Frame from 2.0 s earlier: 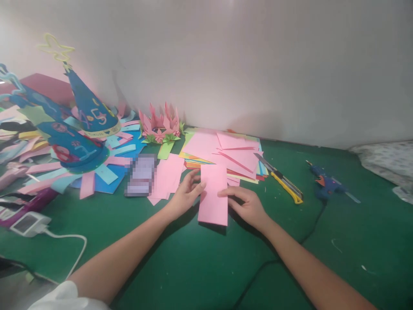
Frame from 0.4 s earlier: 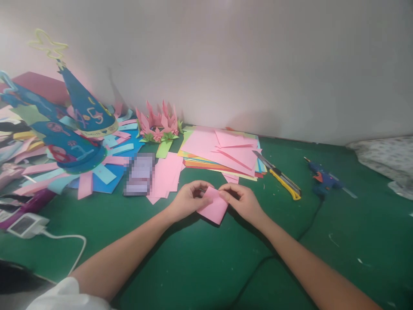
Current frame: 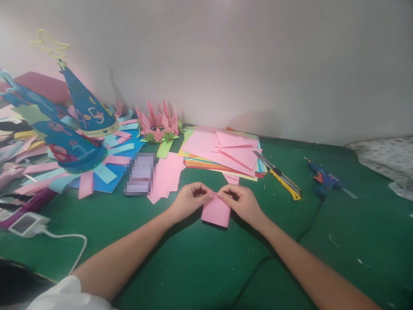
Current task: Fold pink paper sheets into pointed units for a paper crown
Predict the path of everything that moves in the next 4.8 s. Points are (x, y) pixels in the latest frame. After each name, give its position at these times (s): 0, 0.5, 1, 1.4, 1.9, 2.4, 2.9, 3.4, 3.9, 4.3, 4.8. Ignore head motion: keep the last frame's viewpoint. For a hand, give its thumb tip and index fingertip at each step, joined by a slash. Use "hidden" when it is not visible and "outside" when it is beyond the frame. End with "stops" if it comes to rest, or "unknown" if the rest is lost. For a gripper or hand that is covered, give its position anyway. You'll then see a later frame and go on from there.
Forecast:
pink square paper sheet: (216, 210) (217, 210) (212, 205) (212, 199) (212, 199) (211, 198) (209, 197) (210, 200) (207, 212) (197, 194) (201, 196)
left hand: (215, 195)/(211, 196) (215, 194)/(211, 195) (211, 189)/(204, 193) (208, 184)/(200, 189) (208, 184)/(200, 190) (207, 184)/(199, 189) (206, 182)/(197, 187) (206, 187)/(205, 186) (213, 192)/(211, 197) (197, 175)/(191, 180) (201, 176)/(200, 178)
right hand: (219, 194)/(219, 198) (219, 193)/(219, 197) (219, 192)/(219, 196) (222, 187)/(222, 192) (222, 186)/(225, 193) (218, 189)/(225, 198) (215, 194)/(222, 200) (215, 196)/(224, 203) (210, 201)/(220, 209) (216, 196)/(217, 205) (214, 198)/(212, 193)

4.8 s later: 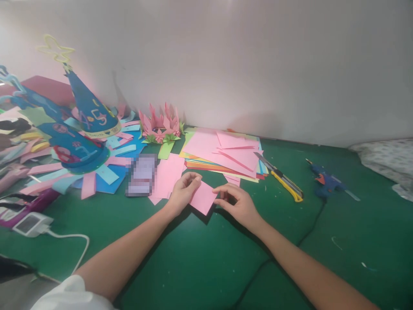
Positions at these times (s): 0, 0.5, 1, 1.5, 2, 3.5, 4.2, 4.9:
pink square paper sheet: (203, 197) (213, 179) (214, 181) (217, 180) (216, 188) (214, 188) (216, 196) (213, 204)
left hand: (202, 177)/(201, 179) (203, 180)/(204, 175) (201, 177)/(198, 176) (203, 181)/(201, 176) (200, 182)/(206, 195) (220, 204)/(212, 193) (206, 186)/(198, 178) (207, 198)/(217, 189)
right hand: (215, 199)/(213, 194) (226, 187)/(226, 195) (224, 187)/(229, 196) (227, 186)/(233, 196) (229, 185)/(229, 192) (222, 199)/(229, 203) (230, 187)/(235, 191) (228, 189)/(227, 180)

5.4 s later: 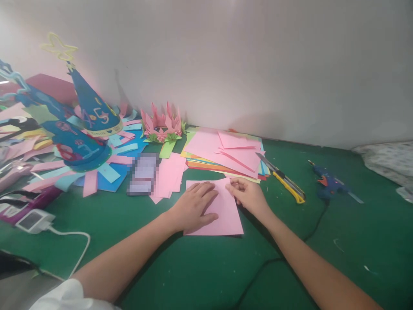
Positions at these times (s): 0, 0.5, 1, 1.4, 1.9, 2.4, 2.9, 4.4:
left hand: (217, 215)/(219, 194) (217, 218)/(209, 192) (218, 218)/(213, 190) (219, 218)/(213, 190) (211, 201)/(212, 189) (211, 203)/(212, 186) (212, 203)/(212, 186) (211, 201)/(211, 194)
right hand: (226, 185)/(229, 186) (225, 193)/(221, 195) (217, 206)/(211, 205) stops

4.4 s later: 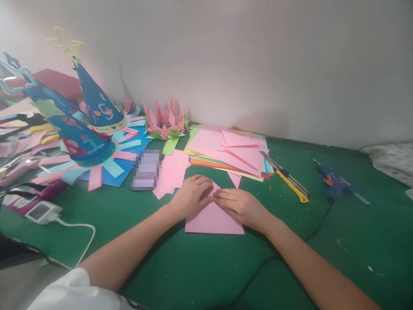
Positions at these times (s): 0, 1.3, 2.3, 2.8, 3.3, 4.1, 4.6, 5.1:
left hand: (214, 198)/(214, 191) (211, 195)/(215, 189) (212, 197)/(213, 190) (211, 190)/(205, 178) (203, 180)/(197, 168) (212, 198)/(209, 200) (212, 201)/(211, 203) (210, 204)/(208, 208)
right hand: (221, 204)/(211, 202) (221, 203)/(213, 204) (237, 200)/(236, 207) (220, 196)/(214, 196) (222, 196)/(212, 189) (222, 197)/(210, 188) (220, 197)/(212, 194) (222, 198)/(211, 194)

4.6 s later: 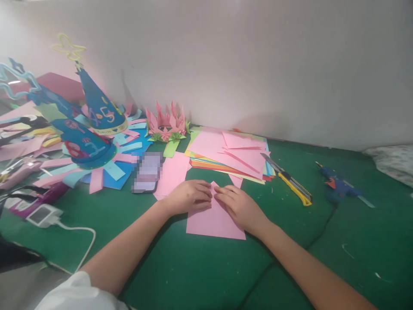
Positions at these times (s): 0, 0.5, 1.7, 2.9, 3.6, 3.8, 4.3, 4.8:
left hand: (213, 204)/(212, 206) (211, 207)/(209, 211) (211, 197)/(211, 200) (204, 196)/(205, 197) (197, 198)/(196, 201) (203, 191)/(202, 194) (210, 189)/(214, 185) (211, 190)/(214, 186)

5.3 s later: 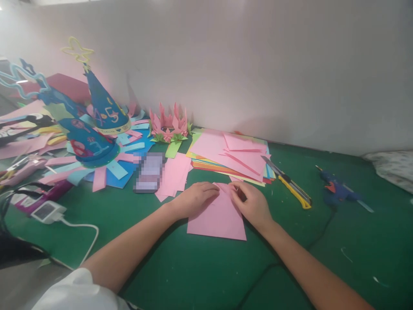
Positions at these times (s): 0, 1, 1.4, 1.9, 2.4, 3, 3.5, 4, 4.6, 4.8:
right hand: (233, 189)/(230, 188) (231, 198)/(224, 196) (231, 198)/(224, 197) (231, 198)/(224, 197) (232, 199)/(225, 198) (231, 199)/(225, 198) (229, 198)/(225, 199) (226, 193)/(218, 186) (240, 193)/(237, 200) (230, 193)/(228, 187)

